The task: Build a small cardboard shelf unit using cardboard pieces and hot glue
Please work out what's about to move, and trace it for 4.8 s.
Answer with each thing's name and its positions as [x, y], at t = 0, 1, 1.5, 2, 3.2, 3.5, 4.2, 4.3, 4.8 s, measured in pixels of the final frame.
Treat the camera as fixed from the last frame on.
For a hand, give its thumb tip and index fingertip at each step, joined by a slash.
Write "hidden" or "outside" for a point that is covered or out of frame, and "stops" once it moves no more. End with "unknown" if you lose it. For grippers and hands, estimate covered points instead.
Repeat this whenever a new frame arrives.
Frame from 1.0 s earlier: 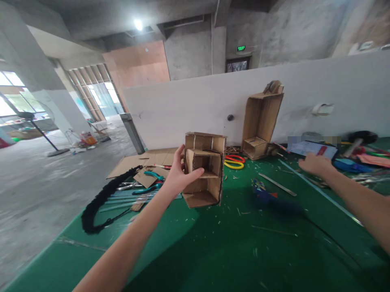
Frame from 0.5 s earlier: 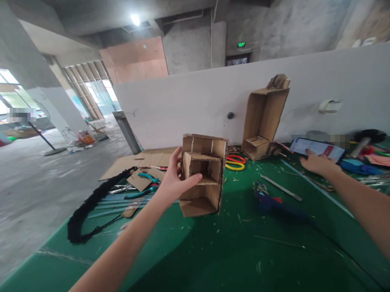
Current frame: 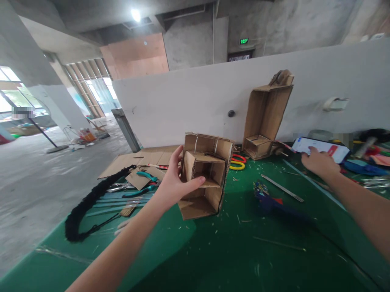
small cardboard shelf unit: [204, 177] [197, 164] [197, 167] [197, 180] [174, 151] [190, 164] [197, 173] [197, 174] [198, 171]
thin black cord: hidden hidden [239, 168] hidden [189, 203] [208, 206] [195, 148] stops
left hand: [204, 176]/[183, 147] [190, 159]/[170, 143] [193, 164]/[172, 141] [186, 192]/[187, 141] [166, 153]/[158, 135] [185, 168]/[166, 142] [198, 190]/[172, 158] stops
right hand: [303, 151]/[307, 148] [222, 175]/[229, 169] [244, 145]/[240, 155] unknown

